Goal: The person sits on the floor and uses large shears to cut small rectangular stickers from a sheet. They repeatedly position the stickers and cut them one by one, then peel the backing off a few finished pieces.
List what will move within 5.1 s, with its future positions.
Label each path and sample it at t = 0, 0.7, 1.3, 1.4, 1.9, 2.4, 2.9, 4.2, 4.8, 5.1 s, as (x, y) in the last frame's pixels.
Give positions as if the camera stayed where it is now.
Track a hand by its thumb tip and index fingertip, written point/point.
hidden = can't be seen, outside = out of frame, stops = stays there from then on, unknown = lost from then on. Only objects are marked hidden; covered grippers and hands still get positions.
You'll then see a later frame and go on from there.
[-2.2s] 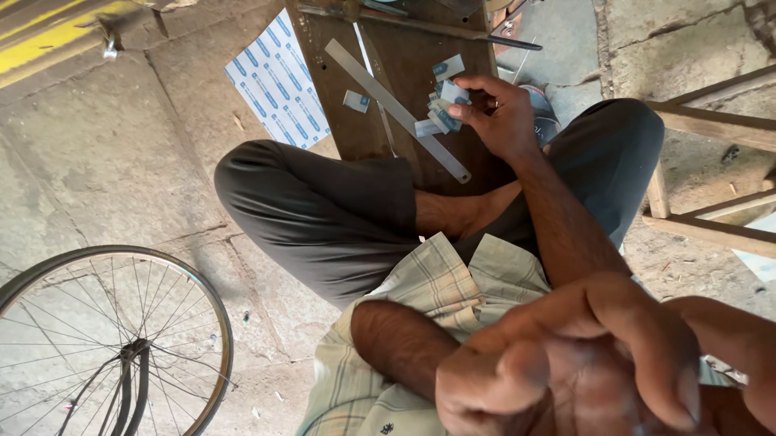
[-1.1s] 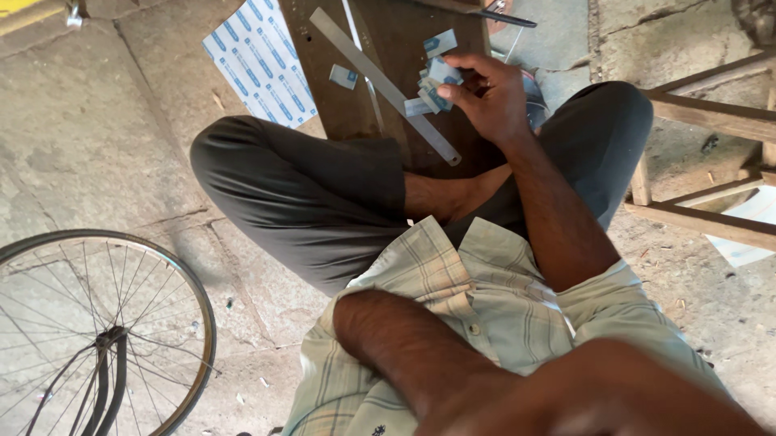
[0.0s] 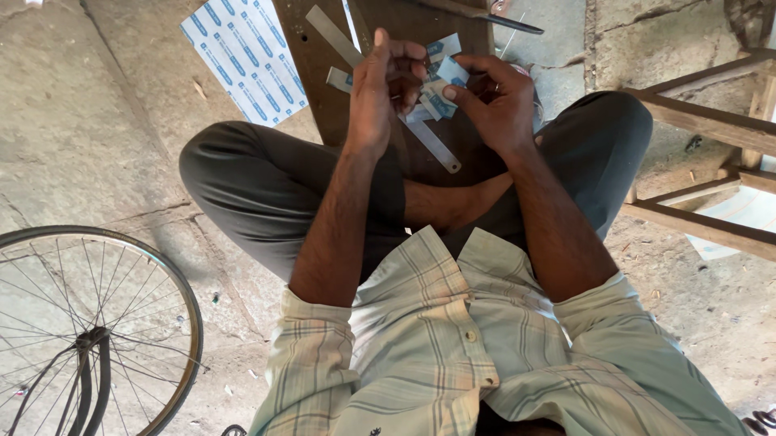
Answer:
large metal shears: hidden hidden hidden hidden (692, 60) (414, 74) (406, 75) (447, 128) stops
small blue and white sticker: (452, 73) (452, 71) (448, 66) (453, 68) (474, 75) (459, 105) (454, 112) hidden hidden hidden
left hand: (375, 41)/(420, 59) (450, 80)/(444, 79) (438, 71)/(435, 78) (443, 71)/(442, 77) (460, 82)/(465, 73) (451, 114)/(443, 118) (446, 125)/(439, 124) (397, 68)/(396, 69) (407, 75)/(400, 85) (404, 75)/(400, 85)
right hand: (448, 91)/(458, 61) (450, 87)/(461, 55) outside outside (660, 132)/(642, 79) (423, 190)/(463, 119) (430, 183)/(445, 151) (470, 200)/(453, 202) (467, 197)/(458, 202) (468, 198)/(463, 205)

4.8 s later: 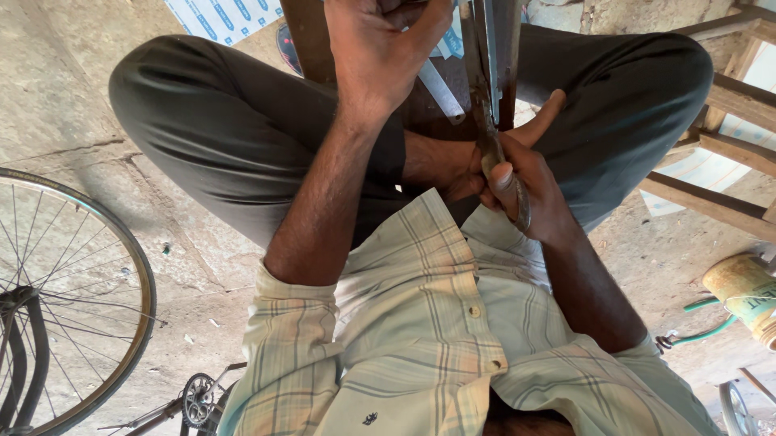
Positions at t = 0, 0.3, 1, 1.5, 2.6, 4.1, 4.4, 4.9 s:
large metal shears: (485, 82) (488, 82) (489, 81) (489, 82) (490, 80) (520, 48) (571, 20) (567, 28)
left hand: outside/(433, 5) outside/(434, 5) outside/(439, 0) outside/(438, 4) outside outside outside (461, 14)/outside
right hand: (508, 172)/(476, 170) (507, 173)/(482, 174) (496, 180)/(482, 175) (500, 182)/(481, 175) (496, 178)/(487, 175) (525, 139)/(494, 141) (571, 89)/(526, 102) (559, 91)/(524, 106)

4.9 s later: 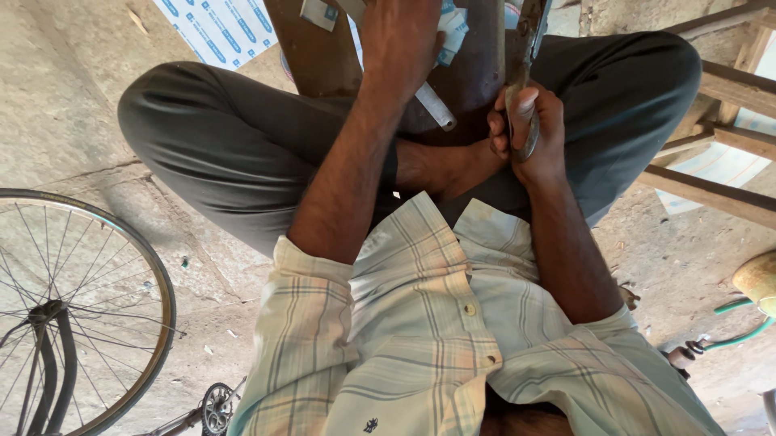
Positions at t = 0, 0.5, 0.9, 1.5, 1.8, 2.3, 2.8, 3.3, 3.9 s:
large metal shears: (529, 30) (521, 28) (514, 33) (479, 78) stops
left hand: (436, 28)/(430, 4) (435, 15)/(417, 12) outside outside/(397, 21) outside/(402, 24) outside/(404, 24) outside/(405, 20) outside/(399, 32) outside/(397, 28)
right hand: (527, 90)/(500, 107) (517, 87)/(494, 108) (511, 93)/(489, 110) (504, 172)/(466, 158) (495, 175)/(466, 157) (494, 176)/(479, 171) (489, 173)/(481, 173) (477, 174)/(476, 170) (479, 176)/(475, 170)

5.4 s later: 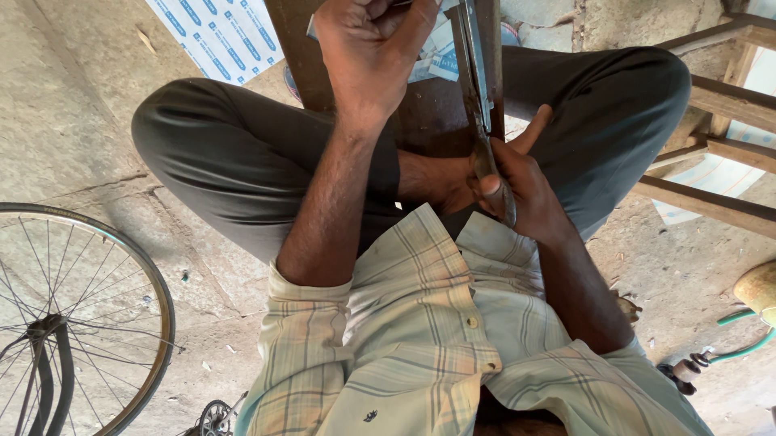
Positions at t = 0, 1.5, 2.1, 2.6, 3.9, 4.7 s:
large metal shears: (475, 85) (477, 79) (539, 39) (529, 41) (483, 86) (487, 85)
left hand: outside outside outside (453, 47)/(452, 7) outside/(438, 2) outside/(445, 5)
right hand: (485, 180)/(475, 172) (480, 159)/(478, 162) (531, 104)/(508, 125) (514, 103)/(503, 126) (492, 178)/(476, 173) (499, 182)/(483, 176)

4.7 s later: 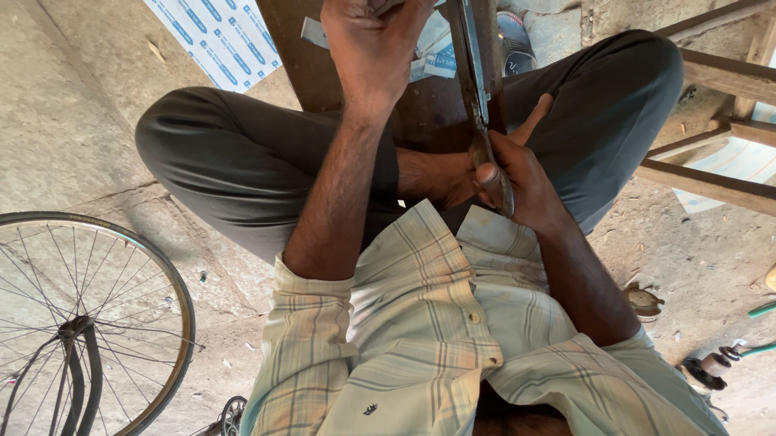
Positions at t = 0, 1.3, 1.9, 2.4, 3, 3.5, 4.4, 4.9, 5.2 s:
large metal shears: (473, 79) (479, 73) (484, 66) (503, 41) (504, 42) (477, 81) stops
small blue and white sticker: hidden hidden (437, 34) (437, 34) (443, 22) (439, 18) (428, 8) stops
left hand: outside/(424, 3) outside outside outside (446, 31)/(431, 16) outside/(379, 18) outside/(413, 19) stops
right hand: (487, 174)/(476, 170) (478, 165)/(479, 160) (479, 145)/(475, 150) (494, 111)/(485, 122) (499, 108)/(484, 125) (486, 177)/(467, 165) (478, 172)/(473, 172) (479, 174)/(473, 172) (473, 176)/(474, 170)

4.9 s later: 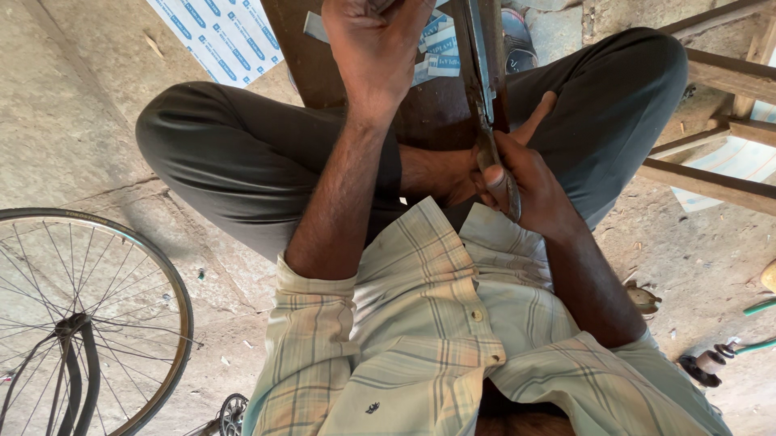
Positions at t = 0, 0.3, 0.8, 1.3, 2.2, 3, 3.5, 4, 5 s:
large metal shears: (481, 78) (482, 76) (482, 76) (481, 71) (511, 57) (516, 39) (511, 42) (507, 44) (506, 70)
left hand: outside/(420, 17) outside/(422, 18) outside/(419, 22) outside/(438, 4) outside/(371, 1) (433, 14)/outside outside outside outside/(400, 27)
right hand: (486, 173)/(479, 170) (480, 175)/(480, 169) (483, 173)/(485, 171) (475, 163)/(480, 161) (511, 130)/(490, 136) (513, 104)/(496, 121) (505, 102)/(494, 123) (502, 102)/(491, 123) (504, 153)/(489, 153)

